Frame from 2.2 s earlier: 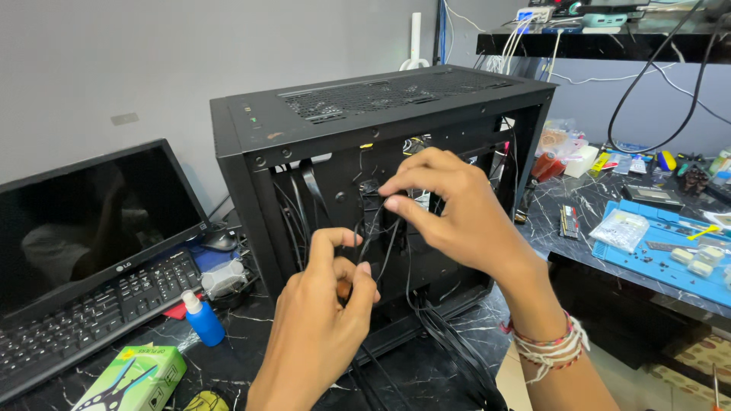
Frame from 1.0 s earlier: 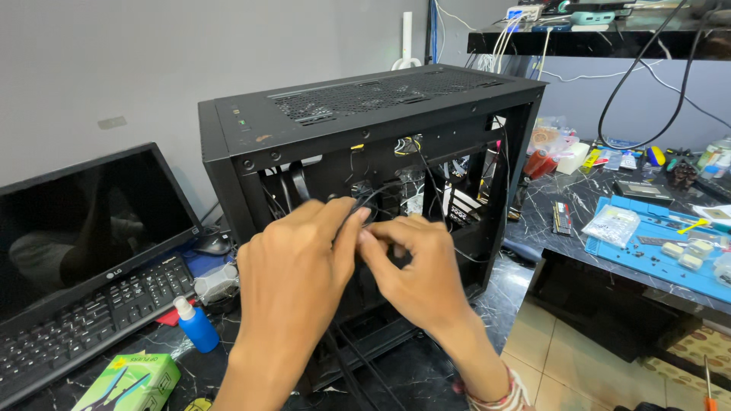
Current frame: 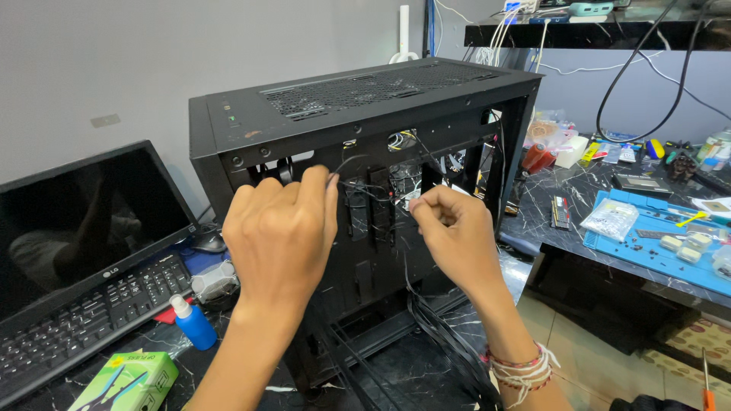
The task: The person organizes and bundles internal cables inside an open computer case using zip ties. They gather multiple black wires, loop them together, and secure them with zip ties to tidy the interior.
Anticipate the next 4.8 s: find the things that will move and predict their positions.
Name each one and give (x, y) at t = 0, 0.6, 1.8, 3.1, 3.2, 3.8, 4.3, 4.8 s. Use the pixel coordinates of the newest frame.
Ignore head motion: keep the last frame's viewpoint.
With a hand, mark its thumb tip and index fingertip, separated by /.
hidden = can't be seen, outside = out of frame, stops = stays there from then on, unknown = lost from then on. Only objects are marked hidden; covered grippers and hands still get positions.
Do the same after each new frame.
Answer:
looped thin black cables: (352, 183) (364, 191) (390, 181) (351, 190) (350, 192) (345, 197) (344, 187) (344, 182)
left hand: (329, 170)/(315, 200) (371, 230)/(375, 236) (361, 185)/(378, 194) (369, 207)/(360, 173) (367, 201)/(370, 191) (347, 223)/(344, 235) (371, 209)/(362, 207) (361, 205)/(366, 221)
right hand: (414, 203)/(411, 224) (423, 205)/(414, 205) (404, 193)/(393, 187) (391, 187)/(385, 185) (395, 184)/(384, 184) (388, 185)/(388, 186) stops

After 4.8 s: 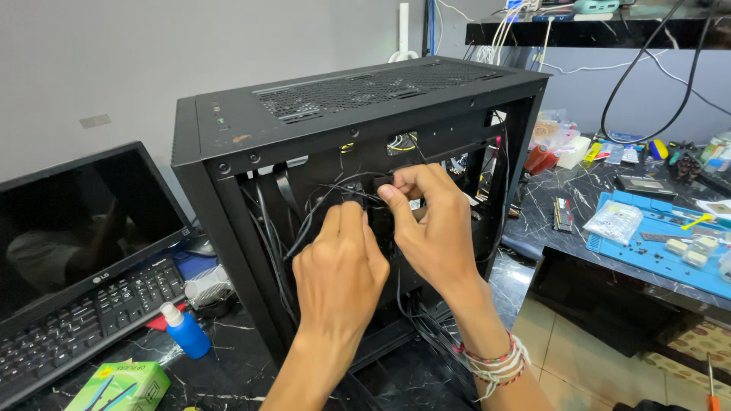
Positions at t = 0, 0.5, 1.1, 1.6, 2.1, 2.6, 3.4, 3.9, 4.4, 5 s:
looped thin black cables: (340, 190) (337, 191) (336, 195) (339, 201) (354, 231) (360, 237) (366, 240) (361, 234) (364, 231) (369, 229)
thin black cable tie: hidden hidden hidden hidden hidden (401, 223) (395, 215) (379, 230) (386, 232) hidden
left hand: (358, 214)/(363, 231) (370, 212)/(364, 226) (365, 212)/(358, 220) (355, 223)/(357, 239) (391, 228)/(391, 246) (388, 233)/(395, 233) (399, 237)/(403, 242) (382, 258)/(385, 249) (380, 234)/(376, 218) (376, 234)/(383, 233)
right hand: (386, 187)/(391, 191) (380, 197)/(389, 187) (394, 200)/(374, 177) (390, 189)/(389, 176) (384, 192)/(405, 192) (411, 224)/(400, 219) (387, 210)/(391, 193) (389, 225)/(371, 220) (390, 232)/(371, 217) (414, 192)/(407, 188)

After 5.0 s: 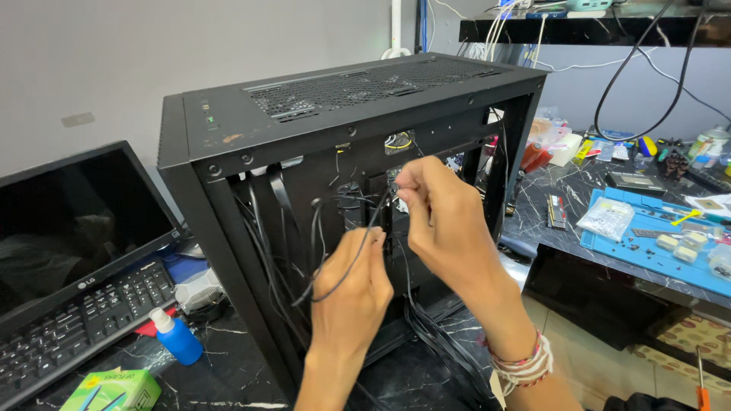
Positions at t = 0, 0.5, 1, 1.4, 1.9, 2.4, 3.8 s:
thin black cable tie: hidden hidden (395, 212) (393, 216) (391, 221) (389, 226) (392, 230)
left hand: (373, 237)/(380, 235) (383, 246)/(399, 219) (376, 231)/(382, 218) (368, 230)/(372, 224) (376, 241)/(378, 226) (371, 245)/(369, 259) (366, 229)/(373, 223)
right hand: (412, 192)/(404, 188) (394, 223)/(396, 218) (410, 229)/(397, 209) (409, 206)/(407, 216) (400, 218)/(379, 213) (400, 226)/(389, 226) (424, 242)/(398, 239)

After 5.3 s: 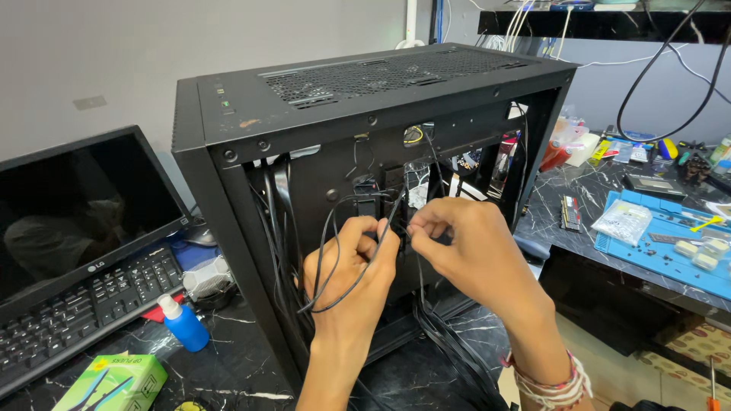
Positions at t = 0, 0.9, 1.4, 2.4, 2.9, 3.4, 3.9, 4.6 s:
looped thin black cables: (377, 243) (379, 238) (376, 238) (372, 220) (377, 219) (375, 224) (372, 230) (377, 233)
left hand: (385, 230)/(382, 238) (383, 222)/(380, 231) (381, 209)/(375, 210) (386, 200)/(395, 183) (388, 201)/(401, 178) (388, 202)/(397, 173) (381, 211)/(386, 197) (380, 208)/(373, 197)
right hand: (416, 234)/(413, 244) (438, 204)/(428, 197) (410, 186)/(406, 179) (405, 187)/(404, 175) (406, 186)/(407, 177) (397, 199)/(398, 191) (401, 193)/(401, 191) (426, 200)/(419, 188)

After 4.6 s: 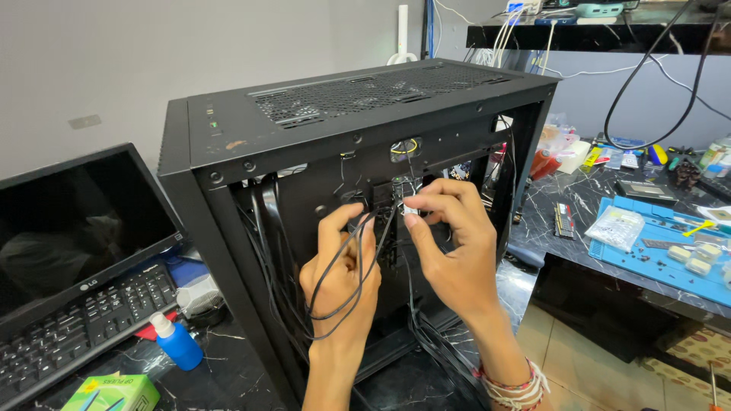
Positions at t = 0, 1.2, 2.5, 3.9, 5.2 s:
looped thin black cables: (365, 249) (361, 259) (359, 264) stops
thin black cable tie: hidden hidden (393, 259) (384, 269) (378, 276)
left hand: (368, 224)/(360, 213) (378, 226)/(359, 257) (366, 273)/(361, 299) (383, 289)/(384, 284) (374, 290)/(369, 289)
right hand: (413, 215)/(405, 203) (403, 232)/(385, 221) (415, 257)/(406, 263) (391, 263)/(384, 266) (380, 262)/(374, 273)

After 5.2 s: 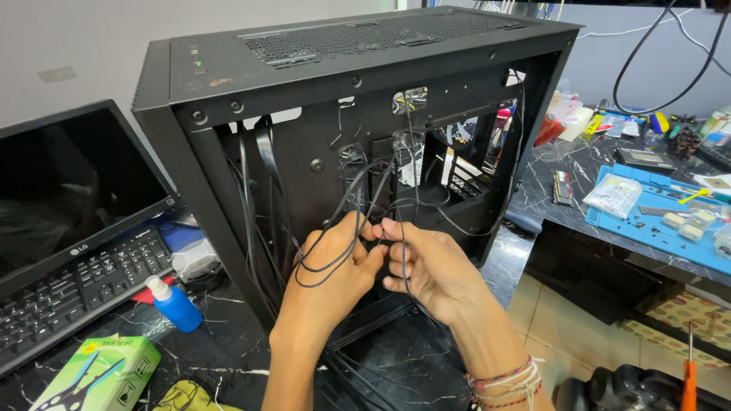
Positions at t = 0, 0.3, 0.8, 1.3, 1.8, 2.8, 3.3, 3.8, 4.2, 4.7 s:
thin black cable tie: (380, 236) (382, 234) (383, 230) (383, 225) (395, 223) (381, 219) (382, 223) (391, 225) (399, 226) (404, 225)
left hand: (376, 250)/(371, 249) (379, 250)/(375, 246) (368, 250)/(373, 245) (374, 239)/(377, 242) (393, 230)/(390, 247) (370, 220)/(355, 254) (375, 225)/(361, 253) (359, 226)/(342, 259) (398, 239)/(379, 249) (401, 231)/(392, 245)
right hand: (382, 223)/(376, 234) (389, 220)/(394, 226) (391, 220)/(410, 251) (389, 231)/(395, 222) (406, 225)/(404, 223) (391, 216)/(384, 236) (387, 216)/(385, 225) (390, 220)/(401, 230) (405, 222)/(403, 235) (415, 230)/(406, 246)

